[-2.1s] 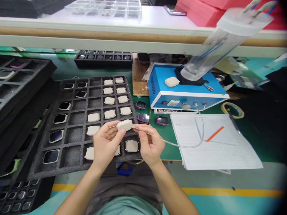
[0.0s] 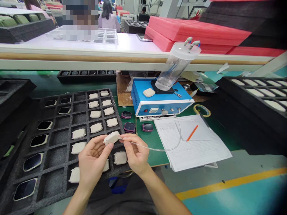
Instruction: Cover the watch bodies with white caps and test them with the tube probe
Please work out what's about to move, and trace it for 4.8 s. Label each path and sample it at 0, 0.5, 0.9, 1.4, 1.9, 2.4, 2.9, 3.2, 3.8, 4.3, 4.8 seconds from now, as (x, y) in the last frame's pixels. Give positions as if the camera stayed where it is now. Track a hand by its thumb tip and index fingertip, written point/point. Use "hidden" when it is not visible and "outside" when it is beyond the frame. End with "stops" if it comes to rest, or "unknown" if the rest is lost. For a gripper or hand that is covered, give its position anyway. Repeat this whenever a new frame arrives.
clear tube probe: (159, 150) (159, 150) (159, 150) (161, 156) (161, 157) (162, 155) (162, 154) (161, 153) stops
watch body with white cap: (112, 138) (112, 138) (112, 138) (80, 121) stops
watch body with white cap: (65, 110) (65, 110) (65, 110) (65, 110) (62, 113) (108, 139) (112, 139) stops
left hand: (115, 143)/(108, 138) (115, 144)/(107, 137) (114, 144)/(108, 138) (78, 121)/(79, 117) (70, 111)/(67, 106) (112, 142)/(105, 133) (117, 142)/(111, 136) stops
right hand: (126, 142)/(122, 141) (125, 142)/(121, 141) (125, 143)/(121, 141) (125, 148)/(122, 147) (126, 148)/(121, 147) (128, 145)/(125, 143) (128, 144)/(125, 141) stops

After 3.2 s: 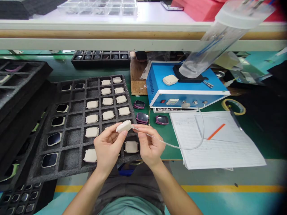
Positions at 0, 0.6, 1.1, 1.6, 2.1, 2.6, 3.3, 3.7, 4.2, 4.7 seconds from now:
watch body with white cap: (124, 127) (124, 127) (125, 126) (125, 126) (125, 126) (125, 126) (125, 126) (124, 126) (123, 128) (93, 95)
left hand: (128, 131)/(123, 124) (128, 131)/(124, 125) (129, 130)/(123, 123) (128, 131)/(123, 123) (128, 131)/(123, 124) (128, 131)/(123, 124) (128, 130)/(123, 123) (128, 131)/(123, 124) (126, 132)/(122, 126) (90, 93)/(92, 90)

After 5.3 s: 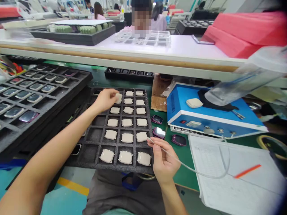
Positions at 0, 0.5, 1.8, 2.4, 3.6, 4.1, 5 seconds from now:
clear tube probe: (196, 173) (198, 170) (196, 167) (196, 165) (196, 165) (196, 165) (194, 175)
watch body with white cap: (117, 97) (149, 135) (147, 134) (149, 134) (147, 134) (146, 134) (120, 137)
left hand: (119, 99)/(120, 96) (148, 141)/(148, 134) (147, 141)/(148, 134) (148, 140)/(147, 134) (148, 140)/(146, 134) (148, 140)/(147, 134) (117, 138)/(121, 132)

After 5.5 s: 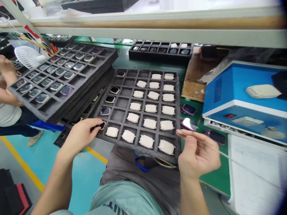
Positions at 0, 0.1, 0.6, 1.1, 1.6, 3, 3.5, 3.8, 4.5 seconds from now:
clear tube probe: (242, 167) (242, 165) (249, 171) (248, 168) (246, 166) (246, 165) (244, 162) stops
watch body with white cap: (101, 125) (102, 125) (149, 120) (174, 123) (174, 122) stops
left hand: (103, 127)/(106, 123) (100, 128)/(104, 123) (147, 121)/(143, 111) (176, 128)/(172, 121) (176, 129)/(174, 121) (175, 129)/(174, 120) (177, 127)/(172, 118) stops
right hand: (188, 135)/(190, 133) (189, 134)/(191, 134) (191, 135)/(188, 133) (188, 133)/(185, 129) (187, 133)/(185, 129) (186, 132)/(185, 128) (187, 129)/(186, 126) stops

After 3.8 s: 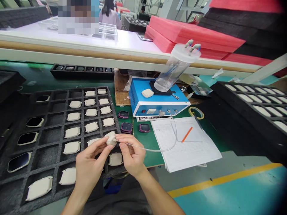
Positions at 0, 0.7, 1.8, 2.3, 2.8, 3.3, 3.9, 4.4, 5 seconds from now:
clear tube probe: (155, 150) (155, 151) (159, 158) (157, 157) (158, 162) (157, 165) (158, 165) (158, 158) (157, 156)
watch body with white cap: (112, 139) (112, 140) (111, 143) (111, 144) (88, 144) (48, 161) stops
watch body with white cap: (19, 162) (19, 162) (19, 162) (19, 162) (19, 162) (19, 170) (106, 147) (114, 142) (115, 141)
left hand: (114, 145)/(110, 138) (114, 145)/(110, 138) (110, 145)/(107, 137) (108, 145)/(106, 138) (80, 149)/(83, 139) (16, 172)/(28, 160) (101, 151)/(105, 142) (114, 146)/(114, 137) (115, 146)/(115, 137)
right hand: (121, 143)/(117, 142) (122, 143)/(117, 142) (129, 145)/(126, 143) (127, 146)/(124, 144) (128, 147)/(126, 146) (126, 150)/(125, 147) (128, 148)/(127, 145) (126, 146)/(123, 144) (126, 145)/(123, 144)

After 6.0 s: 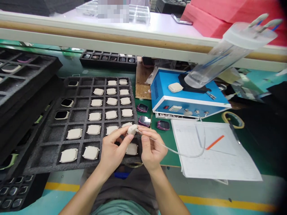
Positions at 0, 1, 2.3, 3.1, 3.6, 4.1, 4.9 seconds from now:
clear tube probe: (180, 154) (178, 150) (179, 151) (179, 161) (178, 160) (177, 153) (176, 152)
watch body with white cap: (132, 130) (130, 127) (131, 128) (79, 117) stops
watch body with white cap: (61, 115) (61, 115) (61, 115) (61, 118) (103, 125) (123, 128) (126, 128)
left hand: (133, 135)/(133, 127) (132, 132)/(130, 125) (132, 133)/(131, 125) (63, 118)/(67, 113) (94, 125)/(97, 121) (126, 132)/(119, 120) (127, 132)/(123, 126)

